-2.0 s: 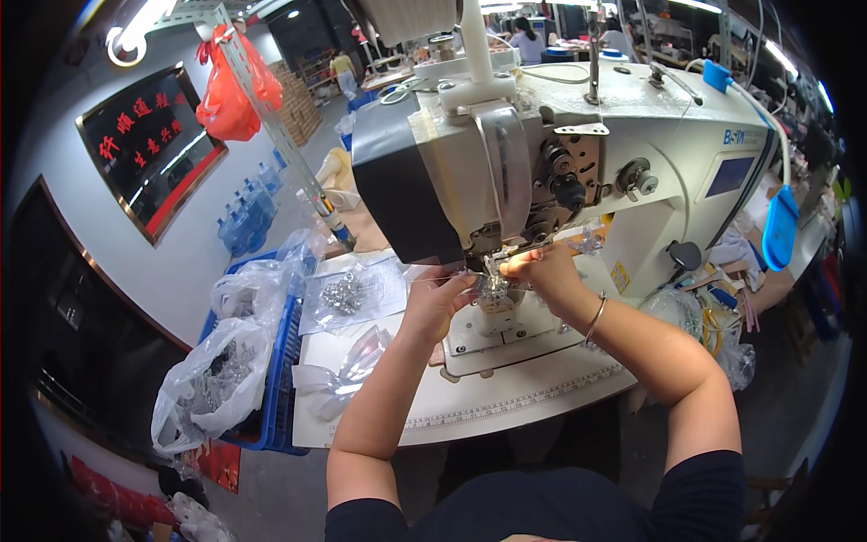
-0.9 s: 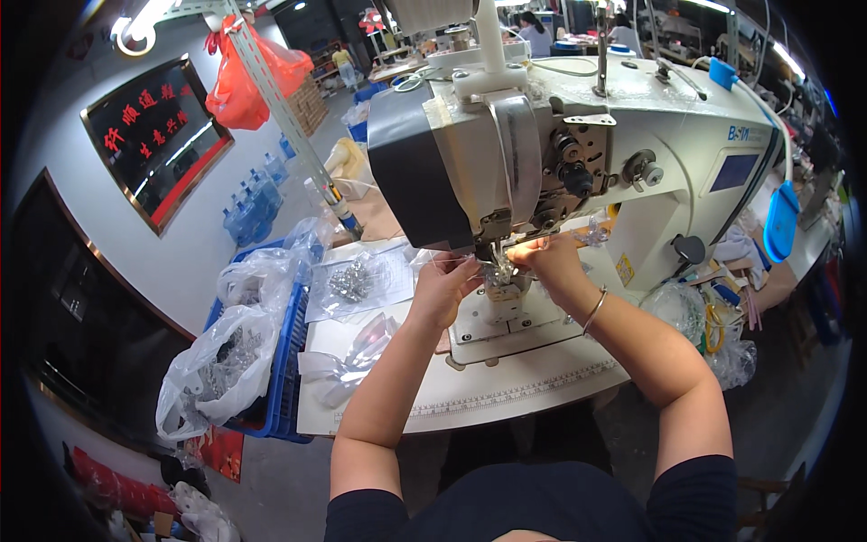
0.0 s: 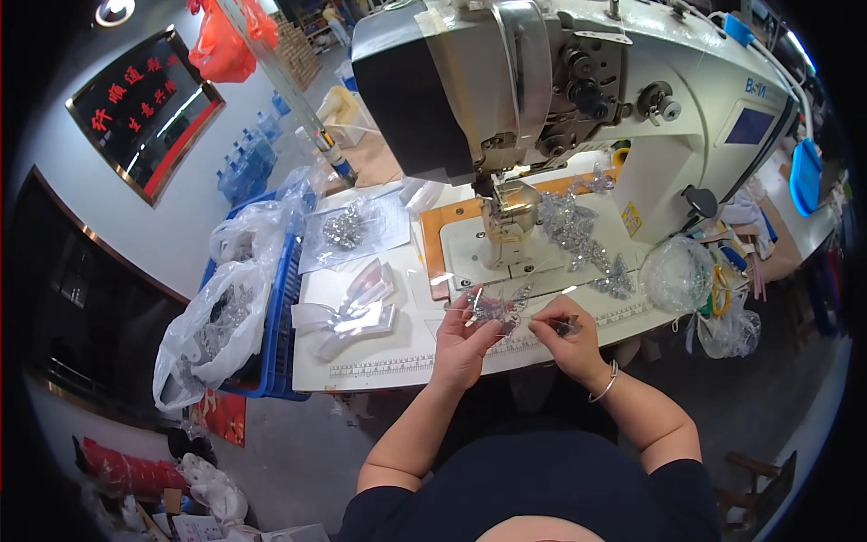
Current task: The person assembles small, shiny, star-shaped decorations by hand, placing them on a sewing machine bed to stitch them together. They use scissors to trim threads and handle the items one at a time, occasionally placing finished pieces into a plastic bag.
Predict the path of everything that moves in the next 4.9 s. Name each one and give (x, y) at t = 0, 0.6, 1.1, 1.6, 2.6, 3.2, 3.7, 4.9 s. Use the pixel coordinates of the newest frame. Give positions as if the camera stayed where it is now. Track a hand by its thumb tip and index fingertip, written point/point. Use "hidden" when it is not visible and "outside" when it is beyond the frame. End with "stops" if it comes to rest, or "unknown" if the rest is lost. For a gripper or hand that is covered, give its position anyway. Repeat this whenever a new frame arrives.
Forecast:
silver rhinestone decoration on clear strap: (496, 312) (499, 340) (503, 374) (494, 382) (498, 383) (475, 334) (508, 337) (498, 332)
small metal thread snips: (565, 325) (555, 335) (555, 366) hidden hidden (582, 316) hidden (545, 334)
left hand: (495, 327)/(480, 288) (502, 367)/(498, 372) (503, 380)/(512, 379) (498, 397)/(505, 404) (500, 396)/(508, 403) (482, 332)/(487, 318) (493, 355)/(473, 320) (470, 348)/(467, 316)
right hand: (539, 322)/(542, 319) (529, 342)/(526, 320) (535, 381)/(529, 347) (525, 387)/(518, 369) (523, 386)/(515, 372) (570, 325)/(565, 315) (489, 354)/(491, 322) (517, 330)/(520, 319)

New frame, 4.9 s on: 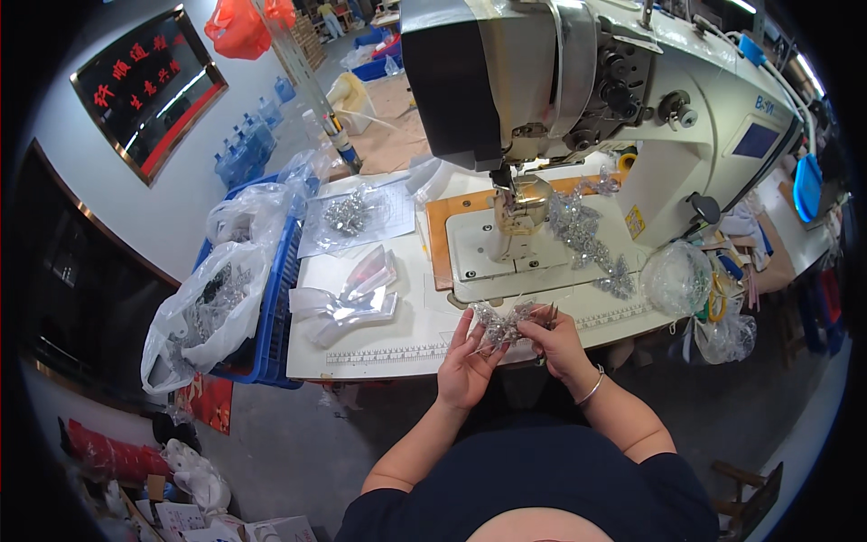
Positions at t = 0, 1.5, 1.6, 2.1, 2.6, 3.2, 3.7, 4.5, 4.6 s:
silver rhinestone decoration: (616, 278) (616, 278) (616, 278) (616, 278) (616, 278) (616, 278) (616, 278) (630, 292) (630, 292)
clear plastic strap: hidden hidden (367, 275) (365, 277) (361, 283) (318, 311) (496, 321) (510, 327) (514, 330)
small metal thread snips: (547, 329) (561, 320) (562, 324) (536, 323) (395, 301) (381, 285) (490, 292) (644, 297) (652, 301)
left hand: (472, 340)/(469, 308) (363, 289)/(351, 274) (359, 287)/(351, 279) (360, 285)/(354, 280) (348, 278)/(346, 280) (273, 310)/(273, 312) (479, 335)/(475, 330) (546, 359)/(547, 340) (532, 353)/(535, 340)
right hand: (520, 324)/(522, 313) (561, 319)/(561, 307) (564, 323)/(562, 310) (529, 320)/(529, 312) (392, 303)/(379, 283) (368, 304)/(369, 276) (555, 270)/(551, 267) (639, 296)/(645, 283) (645, 294)/(649, 287)

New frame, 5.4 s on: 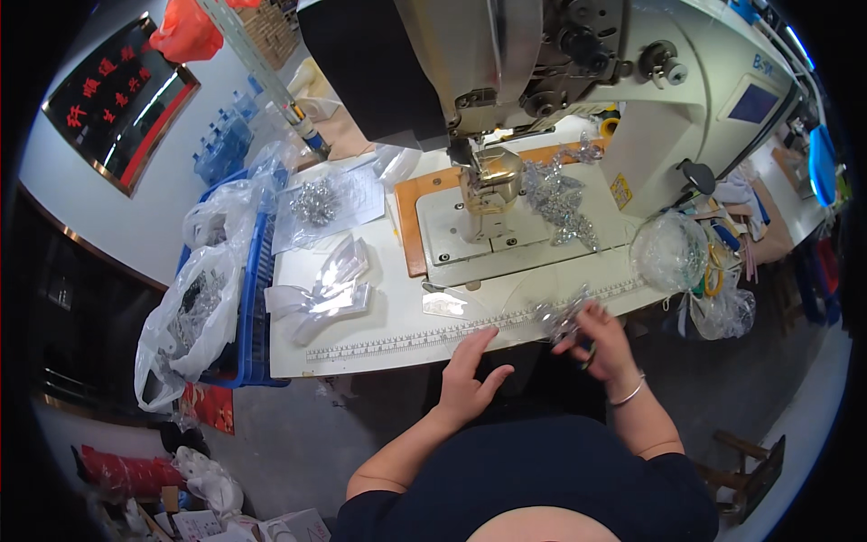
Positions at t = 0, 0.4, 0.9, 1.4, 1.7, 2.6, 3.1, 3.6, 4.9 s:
silver rhinestone decoration: (562, 316) (501, 334) (499, 325) (498, 327) (497, 323) (486, 331) (496, 330) stops
small metal thread snips: (585, 352) (543, 323) (533, 307) (532, 310) (537, 306) (521, 336) (540, 326) (534, 316) (528, 315)
left hand: (506, 362)/(499, 334) (487, 340)/(482, 318) (485, 328)/(476, 304) (485, 329)/(476, 302) (482, 329)/(469, 299) (483, 332)/(470, 302) (484, 335)/(474, 300) (482, 334)/(470, 305) (475, 327)/(470, 312)
right hand: (580, 313)/(576, 312) (521, 330)/(526, 329) (514, 317)/(521, 315) (515, 318)/(524, 312) (514, 315)/(522, 311) (499, 342)/(505, 329) (514, 337)/(522, 332) (517, 327)/(526, 325) (514, 321)/(527, 323)

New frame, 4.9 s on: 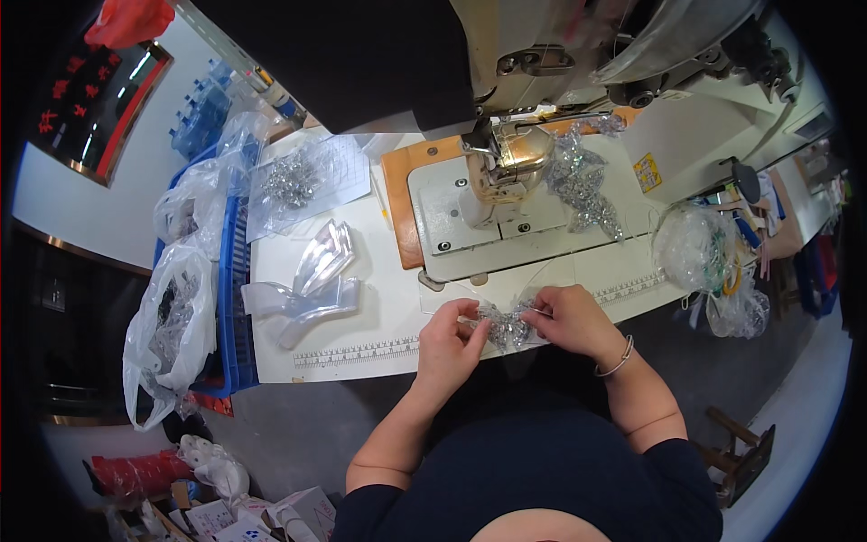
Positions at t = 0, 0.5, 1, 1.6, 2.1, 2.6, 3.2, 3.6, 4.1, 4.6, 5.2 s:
small metal thread snips: (540, 310) (544, 314) (542, 308) (540, 309) (540, 310) (555, 308) (532, 353) (537, 354) stops
left hand: (481, 323)/(475, 306) (480, 325)/(473, 310) (483, 319)/(474, 300) (483, 318)/(475, 301) (490, 339)/(505, 321) (503, 351)/(520, 320) (501, 358)/(514, 325) (505, 361)/(503, 327) (495, 361)/(482, 329) (492, 361)/(497, 340) (508, 362)/(506, 324)
right hand: (525, 318)/(539, 319) (528, 325)/(544, 328) (527, 318)/(541, 318) (526, 318)/(541, 317) (526, 318)/(541, 315) (544, 317)/(548, 303) (538, 354)/(528, 320) stops

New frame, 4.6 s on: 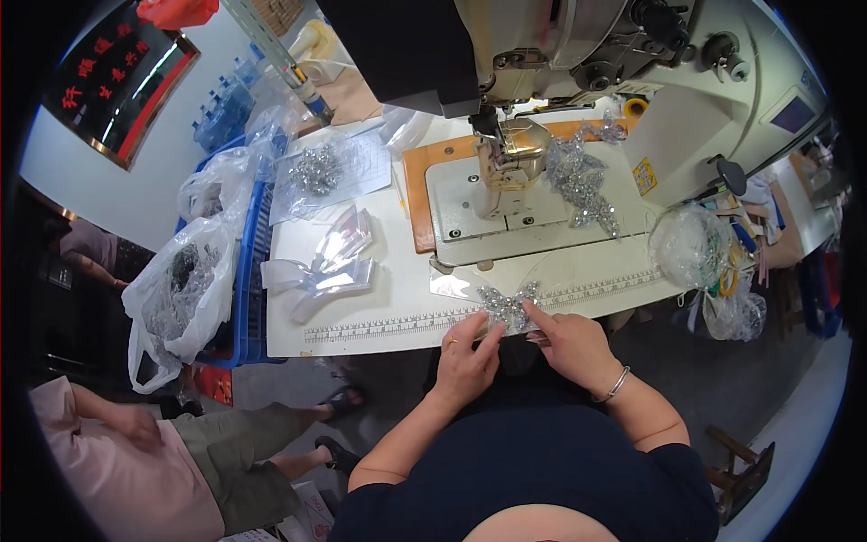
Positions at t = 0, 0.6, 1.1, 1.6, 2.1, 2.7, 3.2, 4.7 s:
silver rhinestone decoration: (509, 308) (515, 307) (520, 304) (521, 301) (464, 256) (496, 265) (499, 295) (484, 277)
clear plastic strap: (489, 299) (489, 299) (489, 299) (496, 290) (473, 244) (499, 269) (494, 300) (484, 286)
small metal thread snips: (538, 337) (539, 337) (570, 324) (547, 298) (570, 249) (548, 289) (561, 289) (540, 306)
left hand: (494, 347)/(499, 324) (510, 348)/(509, 308) (512, 339)/(508, 304) (524, 334)/(509, 302) (462, 268)/(464, 264) (484, 273)/(498, 258) (479, 306)/(495, 282) (486, 286)/(480, 280)
right hand: (537, 339)/(530, 305) (537, 339)/(530, 305) (555, 335)/(558, 303) (545, 294)/(542, 287) (544, 240)/(554, 229) (513, 289)/(519, 260) (526, 286)/(537, 283) (504, 297)/(516, 287)

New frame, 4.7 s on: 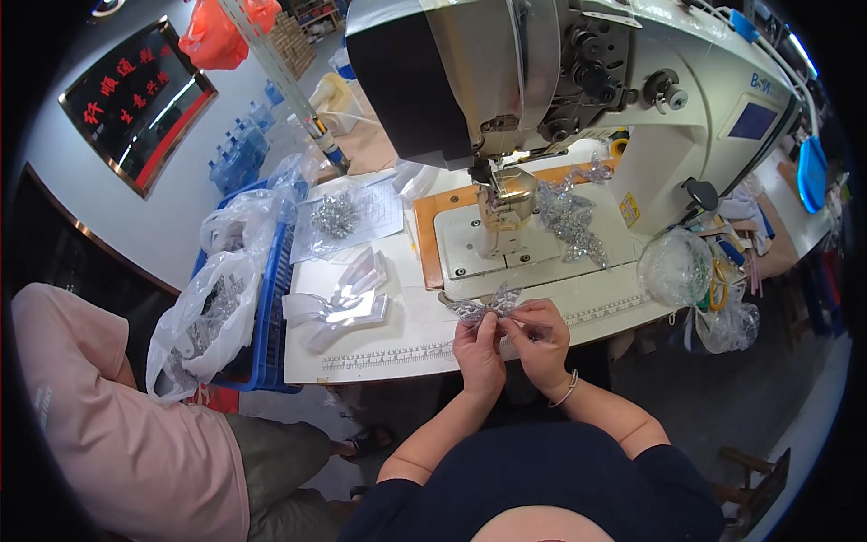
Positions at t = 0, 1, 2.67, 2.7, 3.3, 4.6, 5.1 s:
silver rhinestone decoration: (486, 308) (493, 318) (498, 203) (498, 204) (496, 203) (444, 298) (442, 335)
clear plastic strap: (486, 316) (490, 322) (489, 202) (488, 202) (486, 202) (459, 305) (451, 327)
small metal thread snips: (536, 331) (549, 310) (538, 181) (538, 181) (533, 182) hidden (492, 332)
left hand: (488, 315)/(483, 311) (511, 327)/(495, 289) (479, 191)/(458, 184) (478, 191)/(458, 184) (473, 198)/(458, 187) (438, 311)/(423, 287) (435, 346)/(417, 317)
right hand: (505, 324)/(514, 314) (514, 315)/(519, 307) (509, 182)/(516, 185) (509, 182)/(516, 184) (506, 183)/(512, 185) (552, 307)/(557, 287) (476, 344)/(468, 321)

